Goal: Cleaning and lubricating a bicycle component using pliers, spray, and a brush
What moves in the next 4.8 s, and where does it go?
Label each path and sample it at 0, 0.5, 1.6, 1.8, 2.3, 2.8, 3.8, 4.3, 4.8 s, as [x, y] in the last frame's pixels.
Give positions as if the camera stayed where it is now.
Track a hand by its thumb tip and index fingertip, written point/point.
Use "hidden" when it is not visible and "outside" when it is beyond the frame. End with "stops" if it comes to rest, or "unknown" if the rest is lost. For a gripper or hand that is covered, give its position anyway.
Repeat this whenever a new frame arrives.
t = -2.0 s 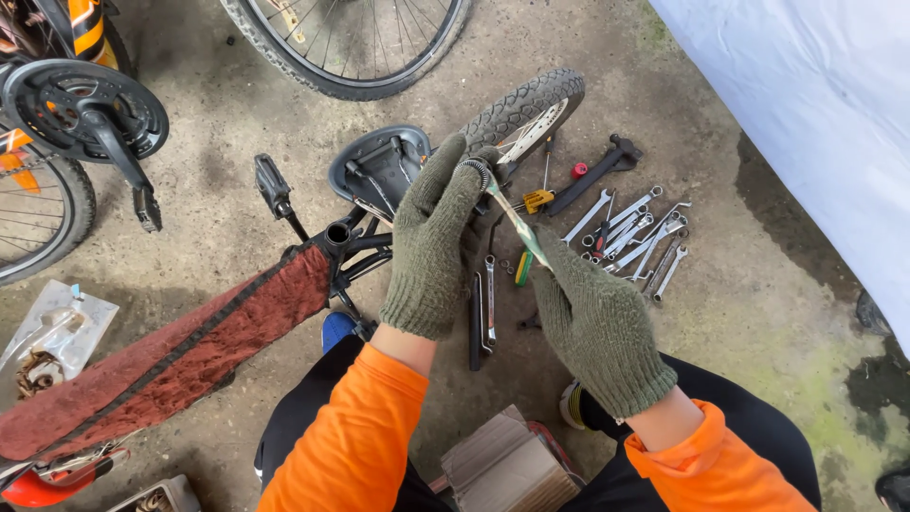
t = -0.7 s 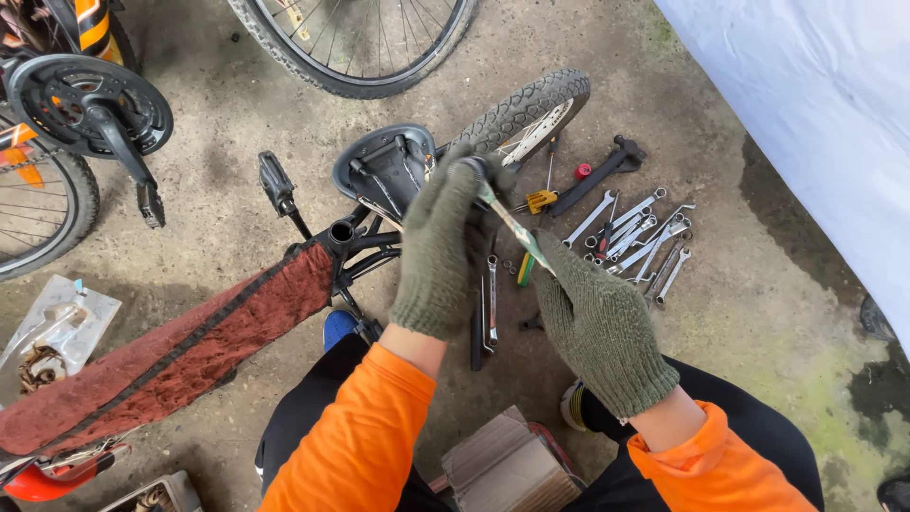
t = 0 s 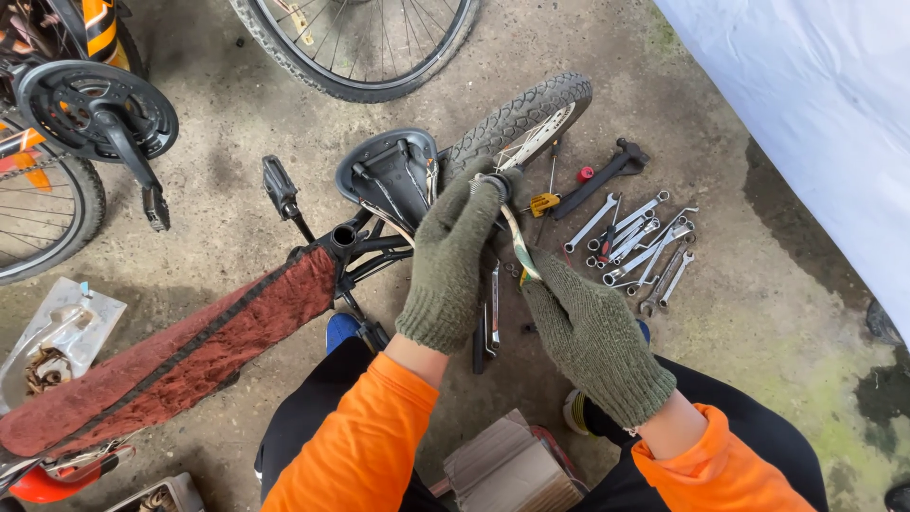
left hand: [489, 192]/[487, 157] [467, 182]/[471, 142] [491, 180]/[484, 138] [485, 185]/[479, 142] [515, 199]/[509, 152] [520, 201]/[502, 150] [510, 198]/[485, 150] [501, 196]/[486, 149] [514, 205]/[501, 156]
right hand: [531, 295]/[529, 259] [542, 293]/[517, 290] [531, 298]/[533, 260] [540, 291]/[536, 264] [544, 287]/[542, 272] [550, 285]/[544, 267] [551, 296]/[545, 265] [554, 297]/[547, 266] [551, 293]/[552, 261]

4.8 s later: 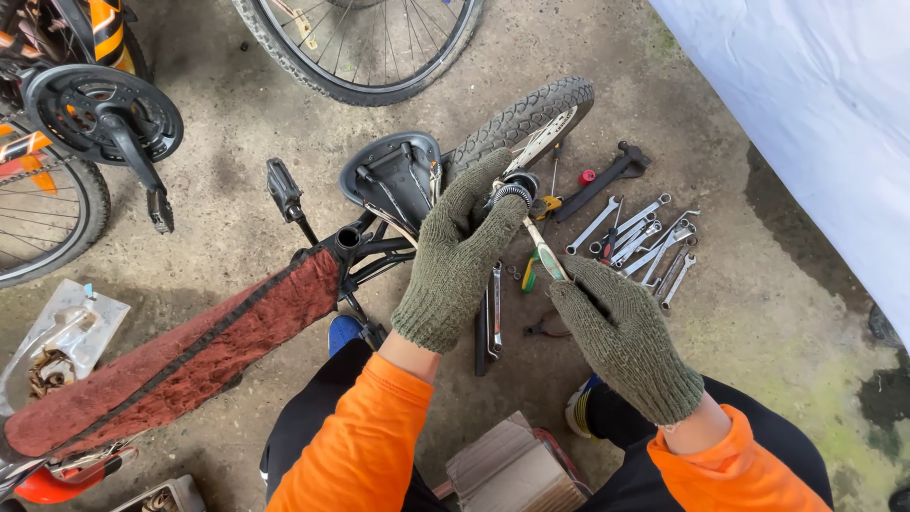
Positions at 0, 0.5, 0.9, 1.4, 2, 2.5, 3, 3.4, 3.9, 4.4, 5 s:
left hand: [518, 204]/[505, 157] [520, 205]/[504, 158] [512, 197]/[500, 157] [501, 188]/[485, 141] [544, 222]/[522, 171] [497, 190]/[482, 144] [512, 202]/[501, 156] [538, 216]/[510, 156] [536, 207]/[511, 157] [501, 183]/[489, 137] [515, 200]/[506, 158]
right hand: [554, 293]/[556, 261] [563, 287]/[539, 272] [539, 293]/[537, 271] [551, 286]/[523, 275] [556, 282]/[537, 270] [551, 289]/[526, 271] [536, 294]/[536, 268] [540, 296]/[537, 278] [535, 294]/[534, 270] stops

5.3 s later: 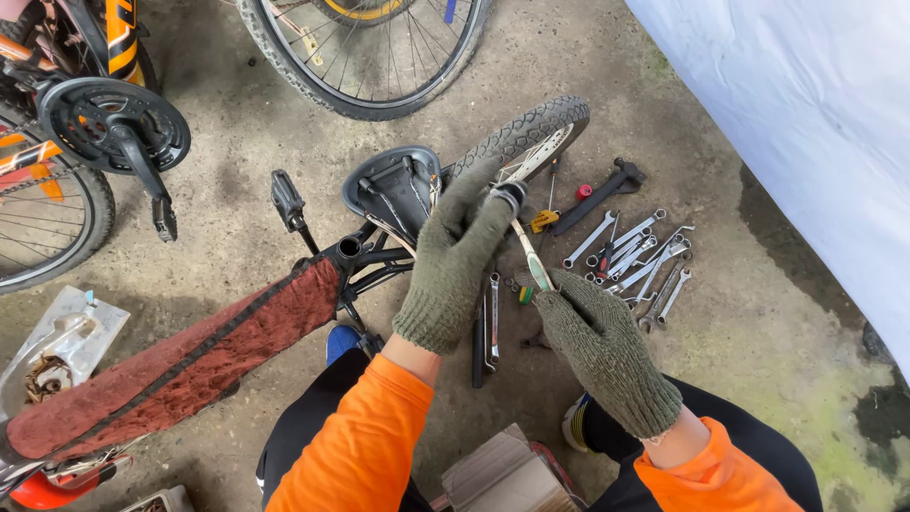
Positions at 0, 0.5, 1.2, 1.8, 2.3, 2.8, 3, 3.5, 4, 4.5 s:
green and white toothbrush: [529, 252] [535, 253] [530, 251] [537, 248] [532, 252] [531, 253] [526, 254] [518, 257] [511, 256] [510, 257]
left hand: [503, 203]/[494, 162] [513, 206]/[507, 170] [503, 207]/[490, 169] [514, 207]/[495, 164] [507, 208]/[486, 165] [515, 213]/[499, 174] [503, 203]/[490, 169] [497, 205]/[479, 163] [475, 188]/[466, 160] [475, 188]/[455, 154]
right hand: [533, 301]/[532, 279] [543, 303]/[532, 283] [532, 305]/[532, 289] [528, 289]/[537, 294] [545, 304]/[540, 276] [535, 308]/[535, 276] [533, 307]/[532, 275] [517, 309]/[524, 279] [515, 309]/[516, 283] [522, 316]/[521, 280]

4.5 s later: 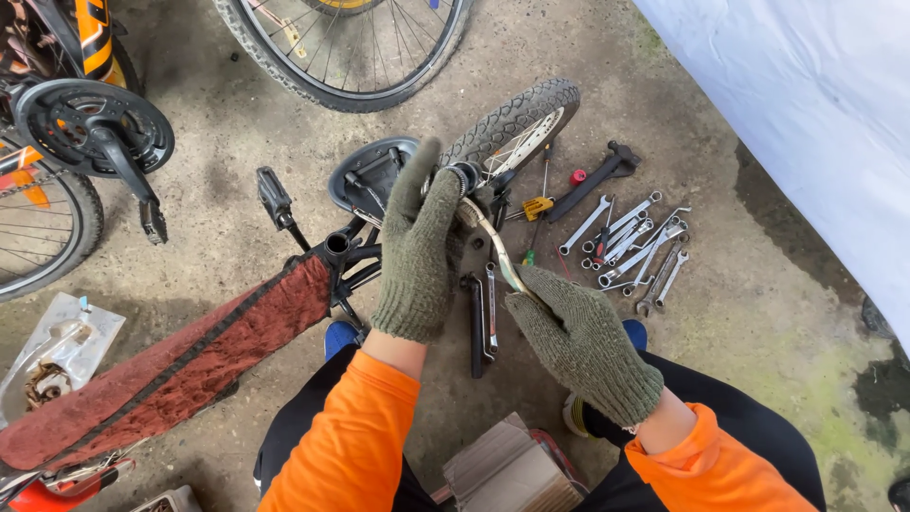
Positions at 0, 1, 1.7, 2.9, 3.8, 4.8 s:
green and white toothbrush: [499, 249] [512, 249] [511, 248] [526, 240] [514, 246] [518, 246]
left hand: [457, 179]/[438, 145] [474, 185]/[468, 143] [474, 185]/[463, 145] [504, 194]/[498, 158] [455, 179]/[459, 154] [478, 194]/[466, 155]
right hand: [513, 308]/[511, 272] [541, 291]/[508, 280] [534, 289]/[509, 280] [543, 291]/[523, 270] [524, 292]/[514, 275] [523, 289]/[522, 270]

